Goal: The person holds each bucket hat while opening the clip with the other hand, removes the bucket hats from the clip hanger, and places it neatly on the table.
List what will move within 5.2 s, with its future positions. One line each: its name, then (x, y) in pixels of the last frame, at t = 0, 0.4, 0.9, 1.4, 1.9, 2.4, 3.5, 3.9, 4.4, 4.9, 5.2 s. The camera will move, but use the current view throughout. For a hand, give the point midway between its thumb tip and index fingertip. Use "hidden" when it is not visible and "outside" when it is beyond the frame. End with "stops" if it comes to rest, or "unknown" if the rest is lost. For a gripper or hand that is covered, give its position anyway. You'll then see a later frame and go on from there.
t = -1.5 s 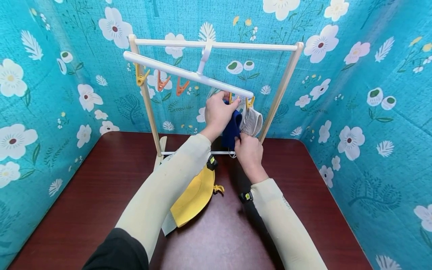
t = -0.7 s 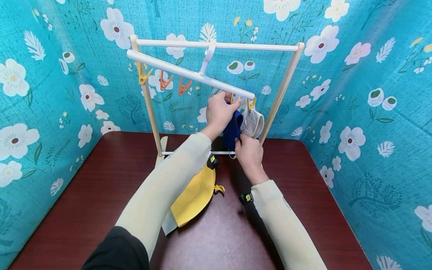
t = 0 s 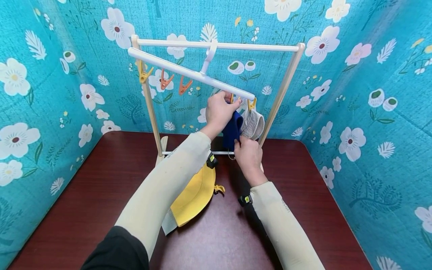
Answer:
navy blue bucket hat: (232, 131) (233, 131) (233, 131) (234, 132) (234, 132) (234, 133) (233, 135) (231, 136) (226, 138) (221, 142) (222, 146)
right hand: (241, 143) (242, 144) (244, 145) (245, 147) (245, 147) (247, 150) (248, 151) (248, 150) (246, 151) (243, 153) (242, 155)

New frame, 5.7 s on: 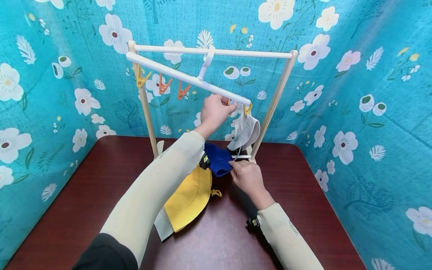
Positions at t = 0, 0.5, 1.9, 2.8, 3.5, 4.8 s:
navy blue bucket hat: (219, 160) (218, 164) (214, 178) (214, 180) stops
left hand: (237, 106) (239, 107) (241, 106) (247, 107) (249, 104) (242, 113)
right hand: (235, 164) (233, 169) (232, 181) (234, 186) (236, 189) (235, 190)

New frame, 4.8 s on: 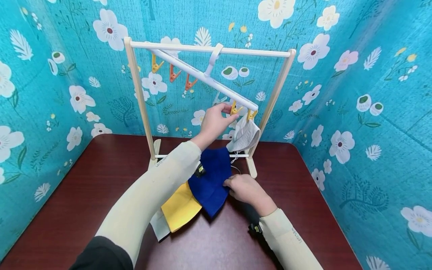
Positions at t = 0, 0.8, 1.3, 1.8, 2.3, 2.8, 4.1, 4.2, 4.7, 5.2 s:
navy blue bucket hat: (213, 182) (214, 182) (218, 184) (236, 197) stops
left hand: (240, 112) (237, 124) (236, 129) (232, 140) (236, 147) (243, 139) (255, 119) (255, 117) (256, 114) (259, 113)
right hand: (233, 189) (232, 189) (234, 188) (236, 186) (241, 178) (247, 172) (249, 158) (250, 159) (247, 153) (246, 149)

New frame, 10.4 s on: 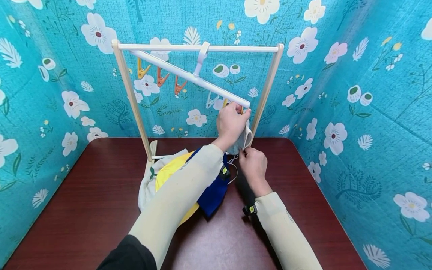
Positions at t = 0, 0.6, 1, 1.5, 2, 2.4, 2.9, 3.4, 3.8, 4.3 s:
light gray bucket hat: (245, 138) (244, 139) (244, 140) (245, 141) (246, 142) (247, 142) (250, 142) (256, 144) (259, 146) (269, 146)
right hand: (245, 152) (246, 153) (248, 155) (252, 158) (258, 160) (262, 160) (270, 158) (278, 147) (285, 146) (296, 146)

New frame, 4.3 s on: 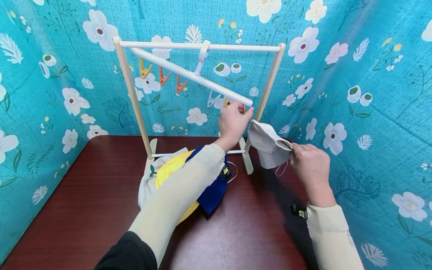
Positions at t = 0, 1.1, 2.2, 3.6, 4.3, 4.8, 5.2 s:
light gray bucket hat: (269, 145) (273, 145) (271, 140) (252, 135) (243, 130) (234, 133) (235, 142)
white clip hanger with colored clips: (197, 77) (207, 80) stops
left hand: (254, 109) (267, 107) (238, 130) (191, 158) (184, 164) (181, 165) (180, 166)
right hand: (297, 146) (300, 147) (300, 147) (279, 143) (268, 136) (258, 136) (257, 145)

